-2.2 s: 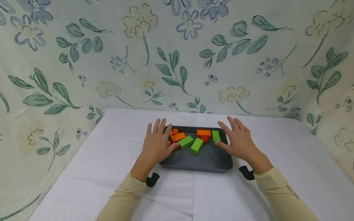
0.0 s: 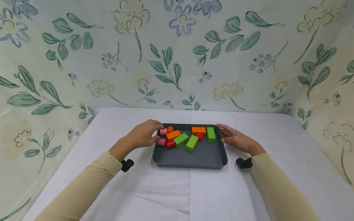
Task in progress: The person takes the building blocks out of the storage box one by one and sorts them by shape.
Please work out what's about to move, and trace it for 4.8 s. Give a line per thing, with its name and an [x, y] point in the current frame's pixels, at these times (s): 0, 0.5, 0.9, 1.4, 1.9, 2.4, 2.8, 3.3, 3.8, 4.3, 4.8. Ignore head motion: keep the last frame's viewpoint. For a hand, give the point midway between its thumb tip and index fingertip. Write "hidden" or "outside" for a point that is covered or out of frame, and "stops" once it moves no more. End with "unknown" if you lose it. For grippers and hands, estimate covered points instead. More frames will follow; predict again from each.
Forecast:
pink cylinder block: [161, 142] [163, 143] [164, 144] [158, 135] [139, 129] [142, 128] [145, 129] stops
left hand: [164, 135] [166, 146] [169, 145] [163, 137] [143, 128] [147, 128] [150, 129] [151, 130] [149, 129] [146, 128] [166, 131]

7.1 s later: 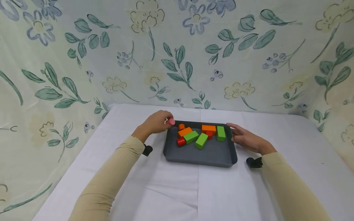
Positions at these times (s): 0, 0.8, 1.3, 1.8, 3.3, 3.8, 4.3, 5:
pink cylinder block: [171, 122] [140, 124] [146, 125] [149, 125] stops
left hand: [174, 123] [144, 125] [150, 126] [153, 126] [153, 114] [179, 125] [186, 141] [183, 143]

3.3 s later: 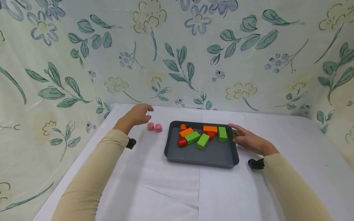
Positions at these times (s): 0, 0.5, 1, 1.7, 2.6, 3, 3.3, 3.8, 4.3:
red cylinder block: [183, 142] [183, 142] [183, 142] [183, 144] [182, 143] [183, 142] [180, 138] [168, 132] [152, 121]
left hand: [155, 114] [180, 125] [187, 142] [184, 144] [185, 144] [185, 144] [184, 141] [172, 134] [156, 124]

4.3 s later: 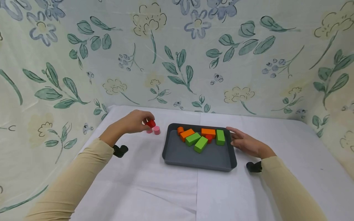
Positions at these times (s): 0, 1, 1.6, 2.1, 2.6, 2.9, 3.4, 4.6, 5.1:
red cylinder block: [151, 123] [133, 121] [141, 127] [143, 128] stops
left hand: [155, 126] [136, 122] [144, 127] [145, 127] [147, 128] [145, 126] [154, 111] [213, 134] [215, 139]

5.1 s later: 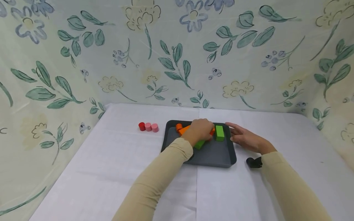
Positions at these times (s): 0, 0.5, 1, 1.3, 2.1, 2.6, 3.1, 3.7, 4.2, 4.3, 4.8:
red cylinder block: [211, 134] [214, 134] [207, 123] [190, 121] [147, 131] [130, 135] [128, 130] [134, 127] stops
left hand: [213, 135] [215, 134] [211, 125] [195, 122] [152, 132] [134, 135] [131, 129] [136, 125] unknown

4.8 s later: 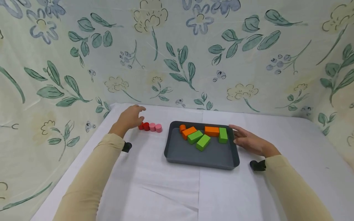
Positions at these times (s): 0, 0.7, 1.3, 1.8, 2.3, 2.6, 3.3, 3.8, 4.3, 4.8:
orange cylinder block: [183, 128] hidden hidden hidden hidden [189, 123] [170, 118] [145, 106] [133, 113] [129, 123]
left hand: [147, 116] [184, 128] [188, 131] [189, 131] [191, 129] [192, 125] [174, 120] [149, 107] [135, 113] [133, 123]

